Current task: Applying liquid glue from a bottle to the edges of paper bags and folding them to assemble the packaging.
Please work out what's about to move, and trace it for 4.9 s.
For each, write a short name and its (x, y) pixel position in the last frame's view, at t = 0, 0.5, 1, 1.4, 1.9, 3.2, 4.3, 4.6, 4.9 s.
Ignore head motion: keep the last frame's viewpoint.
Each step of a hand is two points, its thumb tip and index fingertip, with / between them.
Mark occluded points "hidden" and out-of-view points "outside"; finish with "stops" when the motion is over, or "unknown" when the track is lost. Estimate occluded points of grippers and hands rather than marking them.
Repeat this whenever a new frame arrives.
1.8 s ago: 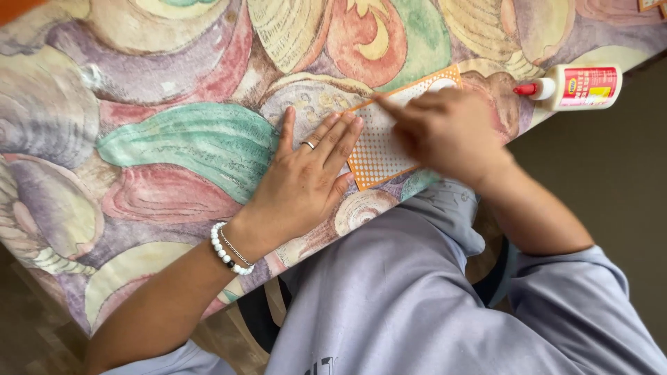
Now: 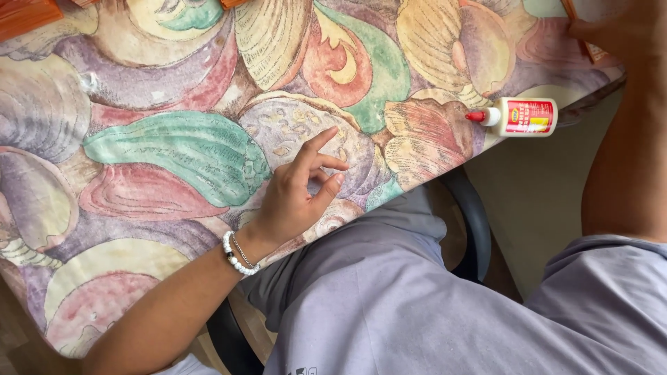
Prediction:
bunch of orange and white paper bags: (597, 50) (522, 49) (419, 47) (304, 45) (312, 44) (329, 78) outside outside outside
left hand: (336, 175)/(335, 128) (338, 175)/(338, 129) (342, 174)/(344, 139) (331, 66)/(310, 38) (311, 71)/(291, 59) (309, 67)/(301, 33) outside outside outside

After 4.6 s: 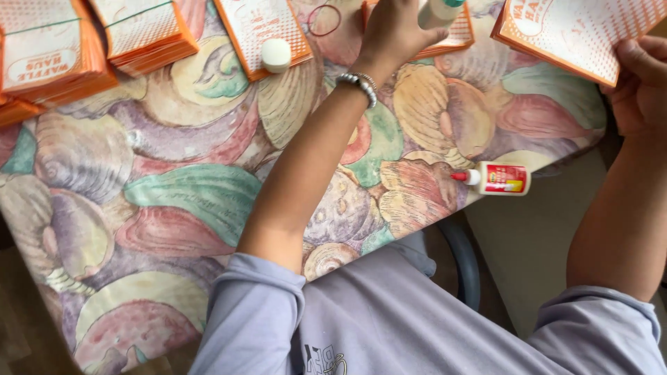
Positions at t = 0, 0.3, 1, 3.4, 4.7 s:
bunch of orange and white paper bags: (575, 29) (602, 39) (431, 12) (422, 34) (407, 31)
bottle with teal cap: (440, 11) (447, 2) (401, 127) stops
left hand: (445, 33)/outside (452, 23)/outside (414, 160)/(400, 93) (405, 75)/(400, 31) (412, 135)/(423, 100)
right hand: (619, 42)/(619, 64) (639, 63)/(635, 71) (476, 4)/(481, 12) (441, 18)/(441, 15) (422, 37)/(417, 3)

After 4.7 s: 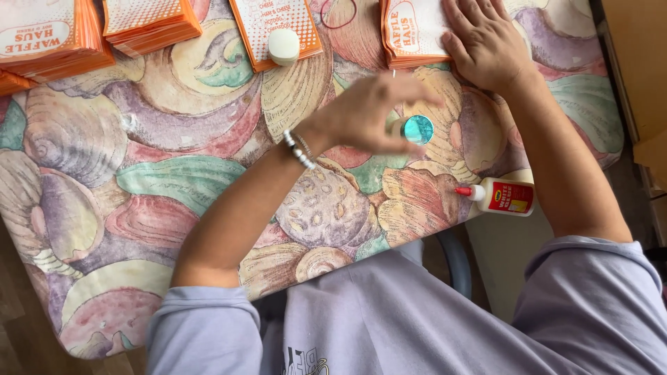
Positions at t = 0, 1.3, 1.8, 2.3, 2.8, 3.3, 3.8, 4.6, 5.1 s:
bunch of orange and white paper bags: (429, 26) (458, 24) stops
bottle with teal cap: (412, 131) (449, 10) (441, 22) stops
small white-capped bottle: (283, 47) (283, 47) (283, 47) (283, 47) (279, 33) (278, 39) (278, 45) (269, 64) hidden
bunch of unglued orange and white paper bags: hidden hidden hidden hidden (262, 45) (268, 35) (209, 50) (316, 88) (304, 95)
left hand: (425, 145)/(439, 108) (427, 37)/outside (239, 59)/(262, 41) (259, 62)/(265, 49) (255, 56)/(263, 51) (245, 40)/(249, 45) (204, 32)/(211, 45) (274, 118)/(270, 110) (275, 121)/(254, 106)

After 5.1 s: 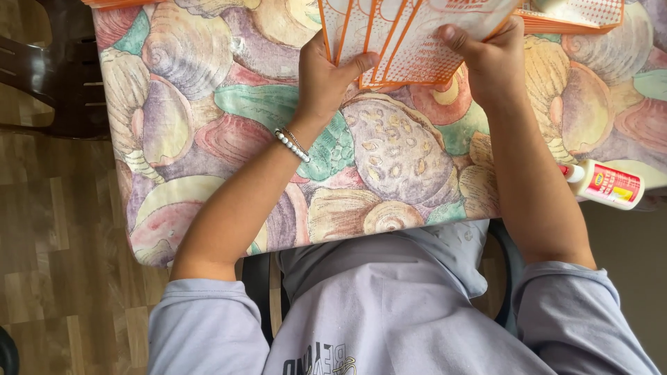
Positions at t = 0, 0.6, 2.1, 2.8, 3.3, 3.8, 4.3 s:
white glue bottle with red nozzle: (609, 183) (609, 183) (609, 183) (609, 183) (609, 183) (600, 182) (660, 185)
bunch of unglued orange and white paper bags: (412, 36) (414, 37) (438, 75) (436, 81) (426, 51) (426, 51) hidden
orange and white paper bag: hidden hidden (457, 76) (464, 80) (451, 103) (449, 110) (460, 117)
left hand: (380, 55)/(362, 39) (404, 78)/(392, 50) (432, 118)/(438, 75) (434, 108)/(437, 72) (419, 54)/(412, 61) (426, 145)/(455, 118) (431, 151)/(462, 132)
right hand: (440, 31)/(444, 16) (415, 54)/(446, 29) (456, 117)/(463, 100) (453, 97)/(519, 66) (445, 164)/(427, 136) (592, 203)/(616, 140) outside

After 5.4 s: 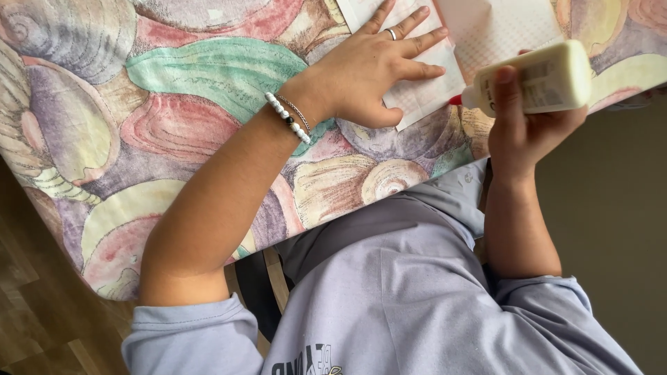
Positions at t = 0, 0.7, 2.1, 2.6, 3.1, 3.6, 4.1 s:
white glue bottle with red nozzle: (529, 81) (504, 95) (551, 72) (538, 78) (622, 69) (629, 106) (524, 135)
orange and white paper bag: (450, 44) (449, 43) (450, 46) (454, 46) (439, 56) (466, 53) (463, 61)
left hand: (394, 112)/(444, 73) (396, 114)/(444, 72) (395, 112)/(442, 72) (396, 113)/(444, 72) (432, 103)/(432, 74) (472, 87)/(500, 51) (432, 143)/(456, 104)
right hand: (505, 68)/(519, 70) (486, 81)/(501, 78) (538, 54)/(545, 63) (526, 64)/(540, 57) (663, 63)/(590, 64) (609, 100)/(647, 104) (487, 127)/(508, 119)

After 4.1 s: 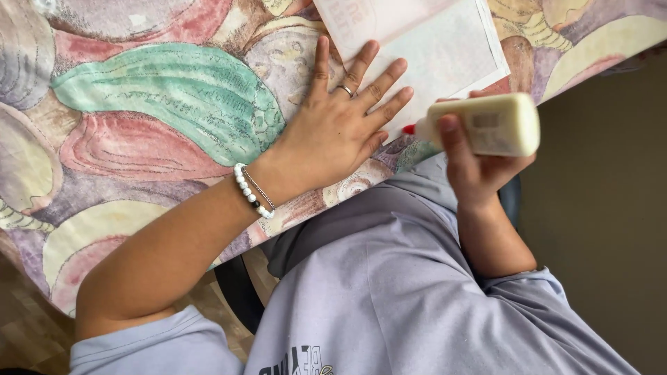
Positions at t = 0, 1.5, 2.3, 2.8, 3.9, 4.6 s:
white glue bottle with red nozzle: (482, 125) (565, 93) (582, 82) (615, 62) (646, 21) (646, 21)
orange and white paper bag: (417, 44) (418, 42) (415, 36) (416, 35) (426, 39) (384, 151)
left hand: (392, 136)/(415, 91) (389, 136)/(417, 91) (390, 135)/(417, 90) (389, 135)/(417, 89) (389, 128)/(395, 113) (385, 111)/(390, 127)
right hand: (448, 116)/(471, 105) (543, 77)/(590, 73) (561, 66)/(606, 74) (604, 49)/(633, 61) (457, 12)/outside (432, 128)/(402, 97)

